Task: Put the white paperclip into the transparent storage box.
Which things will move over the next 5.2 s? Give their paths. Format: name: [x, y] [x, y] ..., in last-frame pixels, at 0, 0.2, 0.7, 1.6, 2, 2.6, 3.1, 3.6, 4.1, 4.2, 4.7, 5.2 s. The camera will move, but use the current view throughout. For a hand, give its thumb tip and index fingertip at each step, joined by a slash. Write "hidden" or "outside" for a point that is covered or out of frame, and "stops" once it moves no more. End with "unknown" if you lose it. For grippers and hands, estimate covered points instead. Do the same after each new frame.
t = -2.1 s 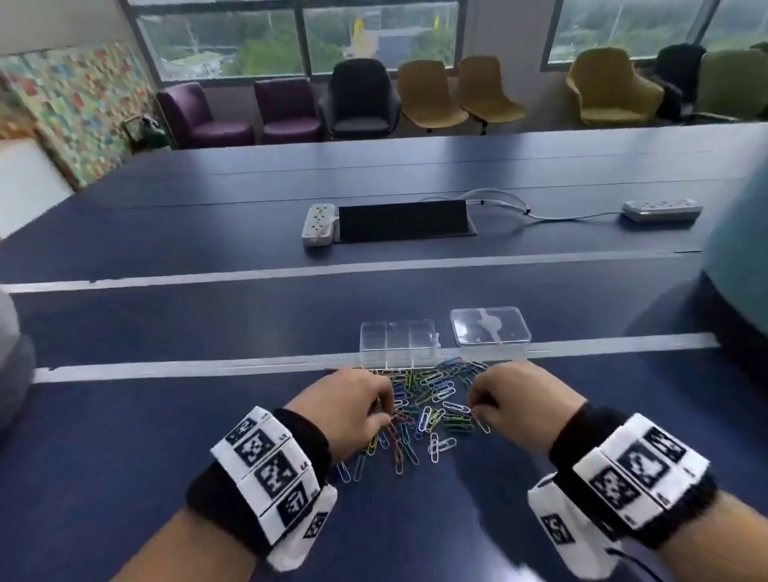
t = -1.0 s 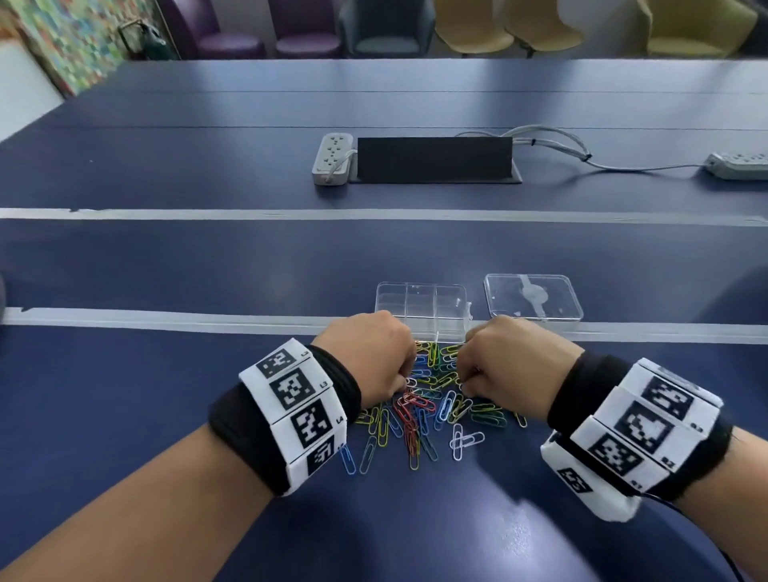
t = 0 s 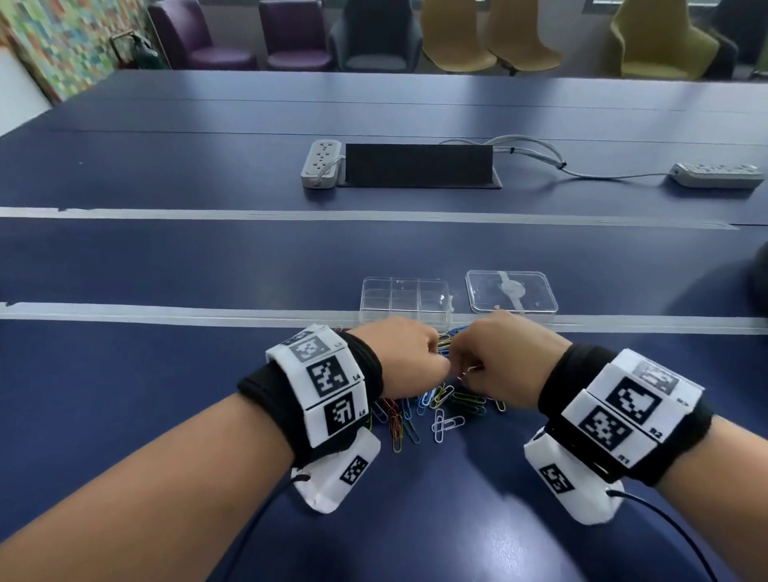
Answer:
white paperclip: hidden hidden [463, 359] [478, 348] [507, 356] hidden hidden hidden hidden hidden hidden hidden
white paperclip: hidden [515, 387] [515, 387] [515, 387] [515, 387] [515, 387] [515, 387] [515, 387] [515, 387] [514, 377] [511, 371] [518, 351]
left hand: [441, 358]/[425, 368] [449, 383]/[437, 370] [435, 342]/[426, 358] [455, 399]/[455, 388] [446, 383]/[446, 389] [443, 404]/[431, 401] [440, 391]/[441, 383] [444, 382]/[445, 371] [444, 383]/[431, 376] [450, 383]/[436, 372] [449, 294]/[441, 291] [443, 297]/[456, 290]
right hand: [467, 368]/[447, 375] [473, 357]/[459, 364] [478, 346]/[458, 357] [494, 359]/[485, 359] [482, 334]/[479, 341] [474, 360]/[487, 368] [436, 294]/[436, 301] [434, 296]/[413, 284] [521, 361]/[516, 366] [509, 381]/[525, 380] [516, 366]/[519, 366] [516, 349]/[523, 357]

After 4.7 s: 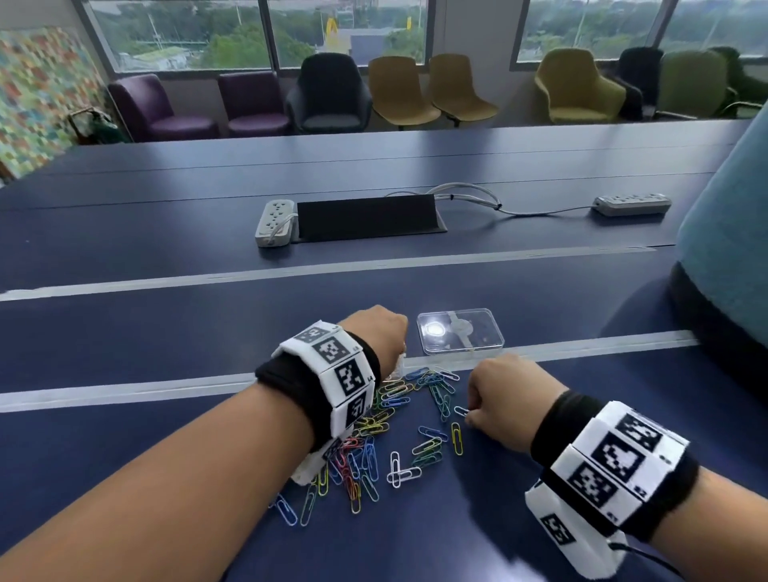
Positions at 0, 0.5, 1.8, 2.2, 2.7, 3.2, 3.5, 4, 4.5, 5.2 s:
white paperclip: [462, 412] [464, 391] [433, 393] hidden hidden hidden hidden hidden hidden hidden
white paperclip: [408, 474] [408, 474] [408, 474] [421, 450] [423, 444] hidden hidden hidden hidden hidden
white paperclip: [395, 469] [395, 469] [395, 469] [395, 469] [395, 469] [394, 448] hidden hidden hidden hidden
left hand: [399, 340]/[393, 337] [393, 344]/[406, 335] [397, 384]/[396, 376] [393, 381]/[387, 385] [373, 388]/[368, 414] [325, 364]/[338, 379] [331, 403]/[331, 399] [314, 364]/[306, 375] [312, 388]/[303, 394] [319, 392]/[311, 384]
right hand: [470, 404]/[473, 404] [467, 388]/[474, 395] [437, 394]/[418, 398] [399, 459]/[404, 456] [402, 459]/[396, 456] [380, 447]/[402, 436] [389, 448]/[404, 442] [369, 381]/[360, 389] [389, 341]/[366, 337] [354, 364]/[348, 376]

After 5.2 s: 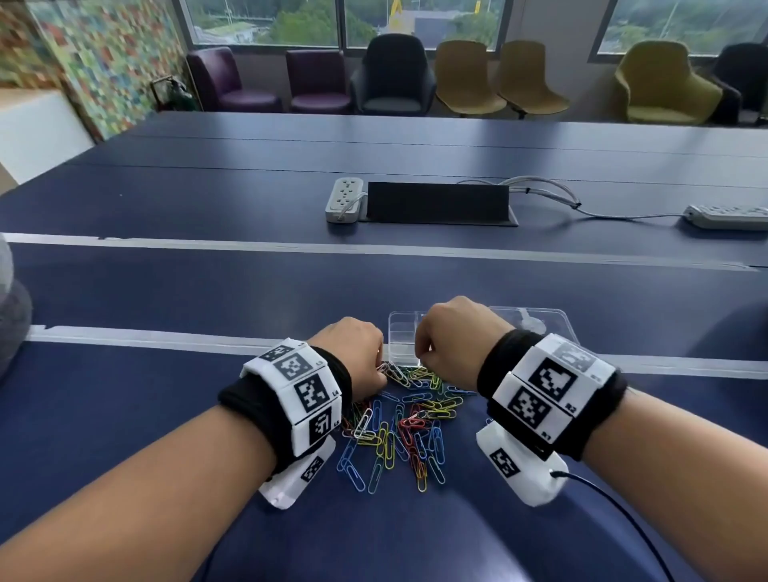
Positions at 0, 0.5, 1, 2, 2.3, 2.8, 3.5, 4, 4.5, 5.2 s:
white paperclip: hidden hidden [406, 385] [397, 391] hidden hidden hidden [459, 388] [469, 442] hidden
left hand: [387, 369]/[377, 361] [381, 354]/[381, 357] [380, 357]/[386, 365] [376, 413]/[367, 407] [376, 378]/[375, 393] [384, 370]/[392, 383] [370, 419]/[365, 416] [367, 425]/[358, 424] [387, 392]/[377, 392] [393, 365]/[394, 381]
right hand: [427, 346]/[417, 358] [392, 370]/[403, 363] [416, 354]/[398, 356] [408, 379]/[402, 387] [397, 387]/[391, 389] [445, 340]/[435, 350] [441, 372]/[445, 383] [433, 363]/[442, 364] [463, 371]/[455, 394] [437, 383]/[442, 394]

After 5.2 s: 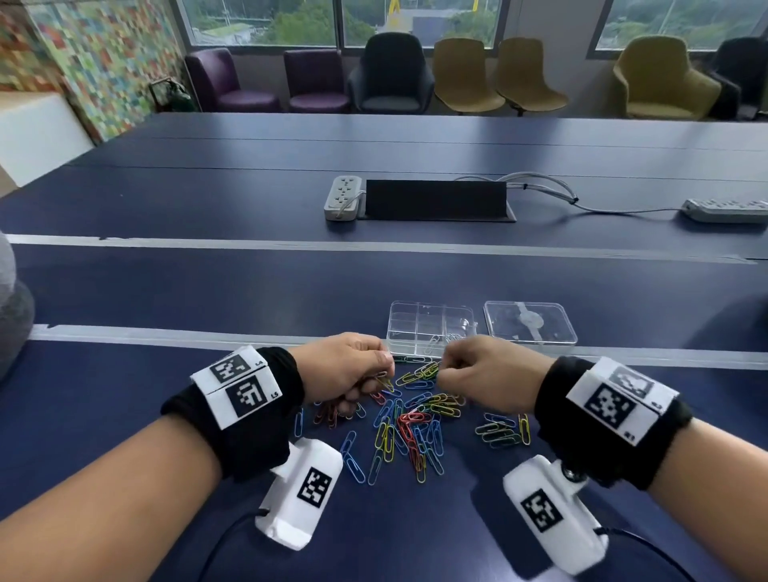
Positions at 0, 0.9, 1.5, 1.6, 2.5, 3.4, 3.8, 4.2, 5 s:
left hand: [392, 358]/[393, 375] [396, 377]/[393, 361] [414, 387]/[388, 365] [413, 390]/[385, 367] [407, 372]/[391, 358] [412, 369]/[400, 370] [412, 361]/[400, 362] [393, 352]/[399, 349] [418, 347]/[426, 345]
right hand: [435, 376]/[441, 387] [406, 381]/[419, 387] [409, 360]/[416, 376] [402, 363]/[412, 378] [420, 367]/[430, 377] [429, 355]/[435, 379] [426, 362]/[440, 388] [435, 355]/[450, 388] [436, 356]/[425, 366]

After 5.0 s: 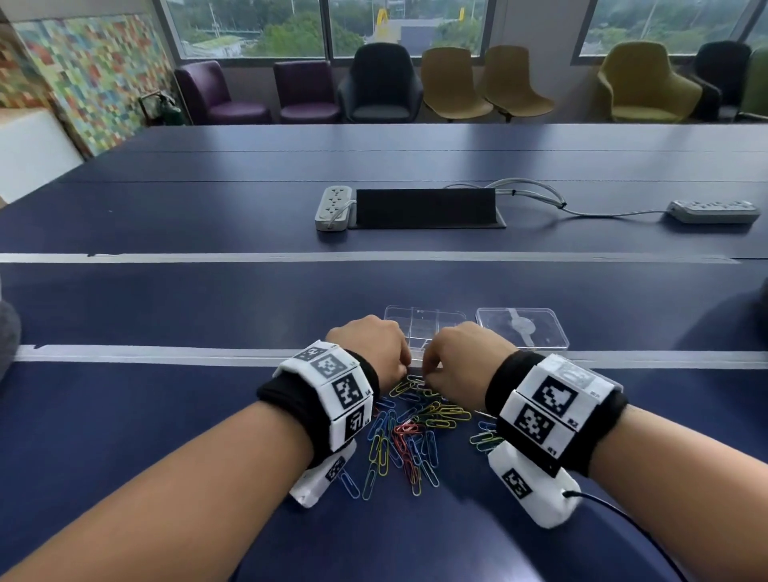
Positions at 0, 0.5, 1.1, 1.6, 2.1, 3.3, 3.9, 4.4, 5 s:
transparent storage box: [425, 328] [425, 328] [425, 328] [425, 328] [425, 328] [425, 328] [444, 324] [438, 321] [428, 319]
left hand: [411, 357]/[419, 354] [406, 365]/[411, 369] [419, 326]/[443, 323] [445, 301]/[442, 305] [450, 302]/[458, 302] [422, 335]/[442, 331] [431, 347]/[456, 328] [433, 353]/[454, 331] [437, 352]/[463, 317]
right hand: [429, 366]/[418, 376] [420, 378]/[434, 380] [452, 330]/[453, 325] [447, 303]/[438, 312] [456, 301]/[449, 296] [457, 323]/[455, 322] [456, 322]/[468, 326] [453, 311]/[458, 313] [452, 308]/[454, 320]

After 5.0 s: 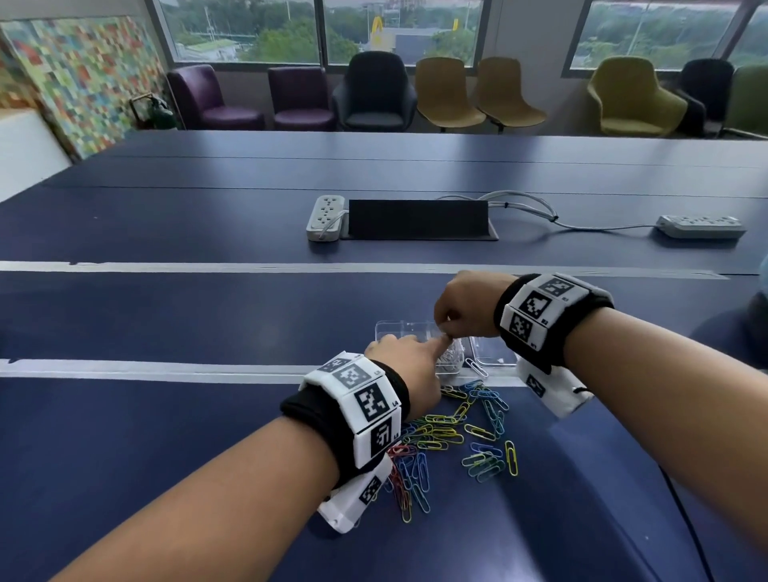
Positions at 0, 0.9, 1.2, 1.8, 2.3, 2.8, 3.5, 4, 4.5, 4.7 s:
transparent storage box: [420, 340] [446, 356] [451, 360] [444, 365] [461, 368] [462, 367] [447, 363] [438, 364] [431, 357] [434, 359]
left hand: [429, 370]/[455, 333] [423, 349]/[413, 353] [421, 332]/[420, 332] [429, 359]/[412, 349] [438, 332]/[424, 340] [432, 326]/[433, 328] [420, 353]/[418, 343] [424, 358]/[420, 357] [433, 333]/[431, 343] [441, 333]/[440, 337]
right hand: [445, 324]/[446, 336] [450, 335]/[448, 330] [447, 344]/[448, 339] [442, 354]/[464, 345] [442, 346]/[468, 347] [451, 339]/[460, 337] [447, 339]/[440, 333] [458, 362]/[448, 345] [473, 370]/[478, 358] [480, 353]/[485, 355]

